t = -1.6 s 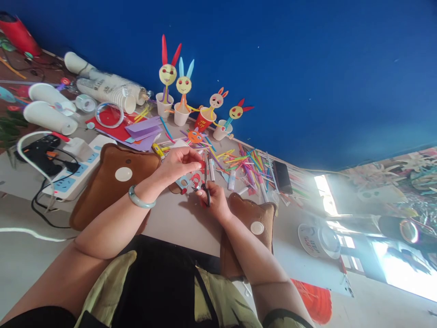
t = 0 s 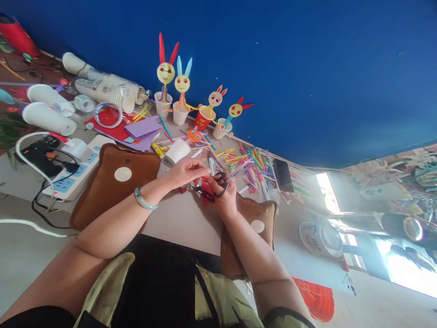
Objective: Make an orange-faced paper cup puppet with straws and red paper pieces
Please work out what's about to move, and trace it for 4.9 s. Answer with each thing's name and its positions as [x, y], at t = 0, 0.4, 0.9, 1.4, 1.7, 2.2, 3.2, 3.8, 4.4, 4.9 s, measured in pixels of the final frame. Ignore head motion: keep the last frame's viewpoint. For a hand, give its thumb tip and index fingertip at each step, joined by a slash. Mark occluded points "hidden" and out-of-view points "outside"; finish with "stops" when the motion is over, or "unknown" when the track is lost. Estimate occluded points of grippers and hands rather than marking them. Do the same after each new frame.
black-handled scissors: [217, 177] [217, 177] [219, 178] [216, 181] [210, 178] [207, 179] [204, 181] stops
small red paper circle: [210, 176] [209, 177] [210, 177] [205, 167] [205, 167] [203, 166] [201, 166] stops
left hand: [212, 174]/[206, 176] [209, 178]/[205, 178] [212, 179]/[207, 177] [206, 167]/[202, 166] [204, 164]/[202, 165] [202, 164]/[199, 167] [197, 167]/[196, 170] stops
right hand: [208, 178]/[216, 179] [208, 178]/[217, 178] [210, 177]/[218, 180] [206, 180]/[208, 183] [200, 185]/[205, 190] [196, 188]/[204, 193] [194, 191]/[203, 195] stops

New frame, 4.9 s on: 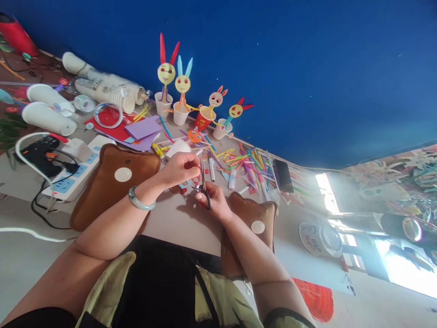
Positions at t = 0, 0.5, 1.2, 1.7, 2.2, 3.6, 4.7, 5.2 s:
black-handled scissors: [203, 183] [203, 183] [209, 181] [218, 178] [218, 177] [218, 178] [205, 183] [204, 184]
small red paper circle: [201, 169] [200, 170] [204, 171] [208, 178] [206, 178] [209, 178] [201, 165] [200, 165]
left hand: [196, 171]/[197, 172] [197, 173]/[194, 174] [201, 171]/[198, 173] [208, 178]/[204, 179] [207, 160]/[205, 177] [211, 179]/[207, 180] [199, 166]/[195, 171] [199, 168]/[196, 172]
right hand: [194, 194]/[203, 195] [193, 195]/[204, 196] [195, 190]/[207, 193] [208, 180]/[215, 179] [209, 179]/[216, 178] [208, 180]/[215, 180] [196, 190]/[202, 195] [195, 192]/[203, 197]

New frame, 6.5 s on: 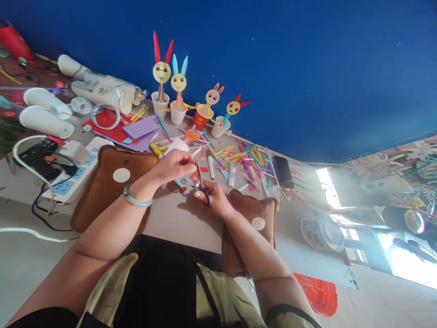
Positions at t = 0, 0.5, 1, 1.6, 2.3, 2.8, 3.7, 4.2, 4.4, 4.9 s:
black-handled scissors: [201, 182] [218, 180] [305, 204] [225, 250] [240, 226] [276, 216] stops
small red paper circle: [196, 164] [196, 162] [201, 164] [229, 243] [200, 242] [201, 222] [198, 186] [184, 219] [130, 238] outside
left hand: [195, 169]/[192, 172] [196, 164]/[192, 168] [200, 167]/[196, 169] [233, 250]/[226, 248] [202, 244]/[199, 242] [198, 218]/[197, 222] [197, 189]/[196, 190] [183, 219]/[182, 222] [129, 236]/[130, 239] outside/[30, 144]
right hand: [192, 193]/[204, 195] [212, 173]/[216, 181] [287, 193]/[294, 194] [210, 253]/[213, 243] [239, 239]/[241, 234] [276, 218]/[279, 219] [228, 171]/[227, 169] [224, 177]/[223, 178] [224, 191]/[224, 193] [200, 214]/[201, 218]

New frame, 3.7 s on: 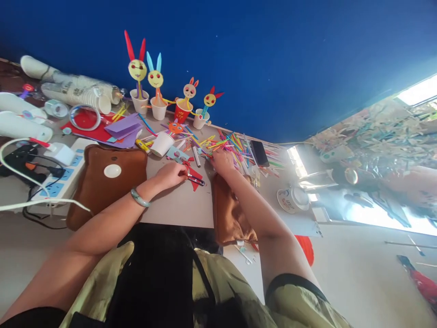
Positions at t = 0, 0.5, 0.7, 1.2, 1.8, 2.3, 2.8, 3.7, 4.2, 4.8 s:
small red paper circle: [187, 174] [177, 200] [131, 223] outside hidden hidden hidden [189, 180] [188, 183] [187, 186]
small red paper circle: hidden hidden hidden [188, 197] hidden hidden hidden [194, 192] stops
left hand: [186, 177]/[186, 178] [176, 201]/[177, 204] [129, 222]/[130, 226] outside/[24, 142] [189, 189]/[189, 192] [194, 185]/[194, 188] [192, 183]/[191, 186] [191, 184]/[189, 186] [190, 186]/[188, 188] [187, 174]/[190, 178]
right hand: [213, 158]/[212, 157] [210, 163]/[209, 164] [210, 175]/[211, 177] [192, 196]/[193, 200] [207, 207]/[203, 208] [211, 201]/[210, 206] [221, 200]/[219, 202] [196, 190]/[198, 195] [199, 189]/[199, 192] [197, 192]/[196, 195]

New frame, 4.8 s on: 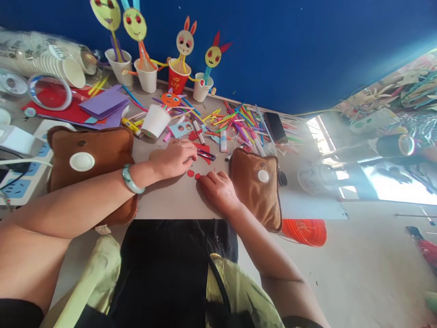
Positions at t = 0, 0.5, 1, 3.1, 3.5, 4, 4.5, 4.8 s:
black-handled scissors: [281, 175] [281, 175] [281, 175] hidden [209, 151] [202, 149] [200, 148] [211, 140]
left hand: [190, 159]/[194, 163] [186, 180]/[186, 184] [191, 188]/[193, 181] [191, 178]/[192, 178] [190, 175]/[194, 165] [189, 172]/[191, 165] [181, 167]/[190, 165] [182, 149]/[182, 152]
right hand: [203, 178]/[202, 183] [203, 184]/[201, 184] [204, 182]/[201, 179] [312, 166]/[305, 167] [207, 162]/[215, 161] [201, 157]/[209, 157] [198, 157]/[206, 157] [203, 148]/[211, 151]

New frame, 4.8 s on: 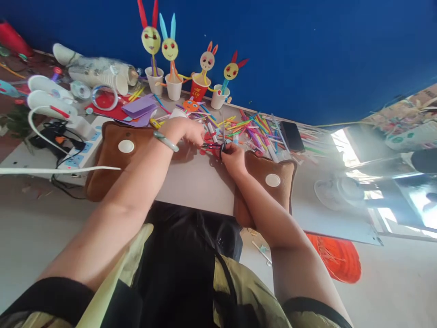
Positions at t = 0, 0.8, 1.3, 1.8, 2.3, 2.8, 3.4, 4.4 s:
black-handled scissors: [223, 143] [226, 143] [227, 141] [237, 141] [230, 144] [235, 138] [238, 139] [228, 146]
small red paper circle: hidden hidden hidden hidden [219, 147] [220, 146] [218, 142] [214, 133]
left hand: [197, 147]/[196, 150] [188, 70]/[196, 77] [214, 165]/[199, 175] [215, 134]/[210, 138] [223, 146]/[217, 150] [220, 147]/[216, 152] [219, 141]/[215, 146] [214, 135]/[210, 137]
right hand: [215, 149]/[223, 152] [218, 149]/[224, 152] [217, 150]/[224, 152] [227, 146]/[231, 149] [220, 150]/[228, 154] [221, 147]/[229, 152] [224, 147]/[233, 151] [223, 157]/[234, 164]

